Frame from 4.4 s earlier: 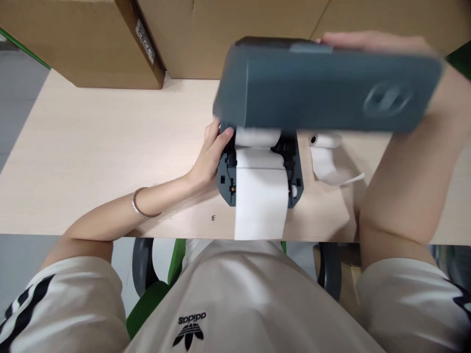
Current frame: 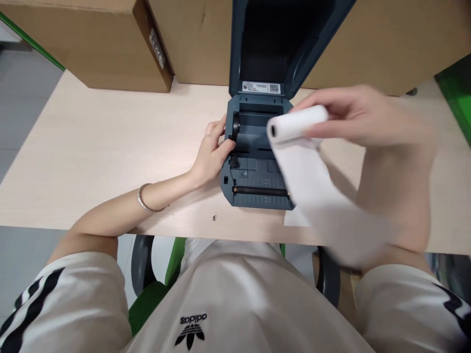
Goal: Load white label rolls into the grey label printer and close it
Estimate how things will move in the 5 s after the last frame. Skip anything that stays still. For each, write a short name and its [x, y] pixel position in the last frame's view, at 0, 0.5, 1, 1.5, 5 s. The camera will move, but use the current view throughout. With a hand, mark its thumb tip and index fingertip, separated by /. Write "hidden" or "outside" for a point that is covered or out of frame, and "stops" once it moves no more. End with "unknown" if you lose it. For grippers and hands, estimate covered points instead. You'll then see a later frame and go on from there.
small white label roll: [297, 125] [253, 133] [253, 135] [252, 139] [340, 148]
grey label printer lid: [281, 44] [281, 44] [281, 44] [281, 44] [296, 51]
right hand: [294, 127]/[288, 123] [256, 144]/[253, 148] unknown

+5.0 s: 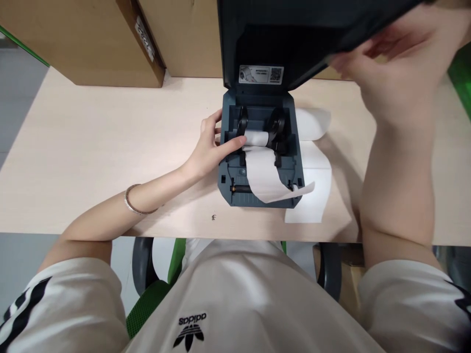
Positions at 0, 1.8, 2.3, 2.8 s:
grey label printer lid: [294, 34] [272, 37] stops
left hand: [244, 138]/[230, 111] [229, 135]/[234, 117] [227, 135]/[234, 116] [231, 131]/[236, 115]
right hand: [320, 49]/[331, 49] [339, 114]/[339, 121] [295, 140]/[292, 126] [291, 148]/[294, 88]

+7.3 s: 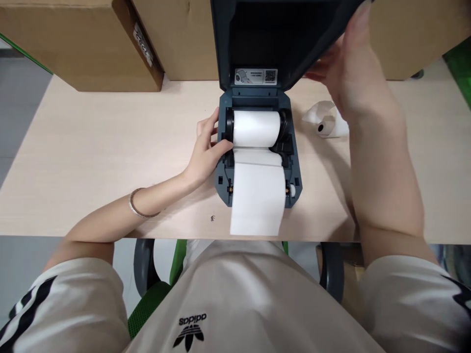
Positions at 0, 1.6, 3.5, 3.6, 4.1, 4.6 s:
large white label roll: [257, 128] [337, 107] hidden hidden hidden [311, 131]
small white label roll: [331, 125] hidden [288, 95] [269, 110] [254, 126] hidden

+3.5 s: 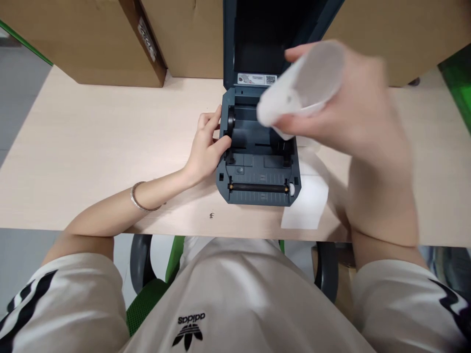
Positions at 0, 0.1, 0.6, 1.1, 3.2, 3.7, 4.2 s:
small white label roll: [291, 96] [272, 110] [256, 125] hidden [262, 182] stops
grey label printer lid: [269, 33] [269, 33] [269, 33] [269, 33] [298, 110] [267, 135] [305, 42]
right hand: [262, 120]/[272, 62] [258, 124]/[264, 71] [265, 149]/[264, 140] unknown

